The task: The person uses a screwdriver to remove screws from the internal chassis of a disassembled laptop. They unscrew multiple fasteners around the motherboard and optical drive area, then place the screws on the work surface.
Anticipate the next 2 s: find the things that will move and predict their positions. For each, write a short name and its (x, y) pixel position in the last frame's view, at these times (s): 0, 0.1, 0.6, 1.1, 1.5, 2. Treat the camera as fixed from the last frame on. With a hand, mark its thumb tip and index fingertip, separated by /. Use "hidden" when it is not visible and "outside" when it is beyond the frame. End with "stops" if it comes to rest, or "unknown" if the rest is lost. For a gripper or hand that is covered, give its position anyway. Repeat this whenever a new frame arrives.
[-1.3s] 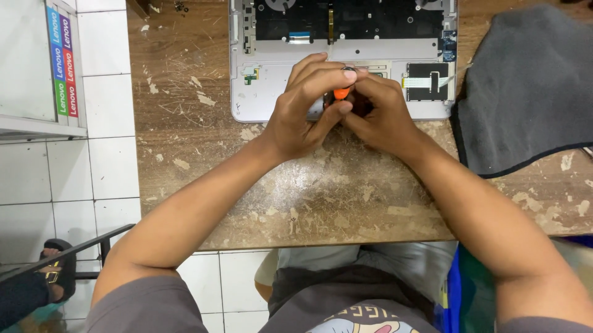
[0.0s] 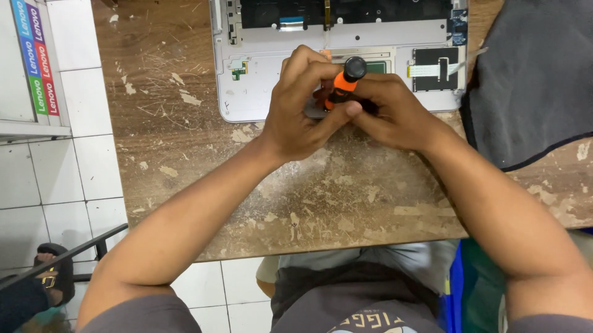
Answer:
orange and black screwdriver: (343, 86) (349, 78) (349, 81) (352, 90) (361, 78) (344, 78)
left hand: (356, 106)/(348, 77) (343, 93)/(352, 76) (365, 91)/(346, 71) (369, 97)/(351, 82) (361, 90)/(359, 66) (354, 86)/(365, 65)
right hand: (341, 106)/(325, 95) (342, 104)/(334, 100) (352, 96)/(337, 90) (351, 95)/(346, 96) (344, 105)/(344, 104) (343, 102)/(333, 93)

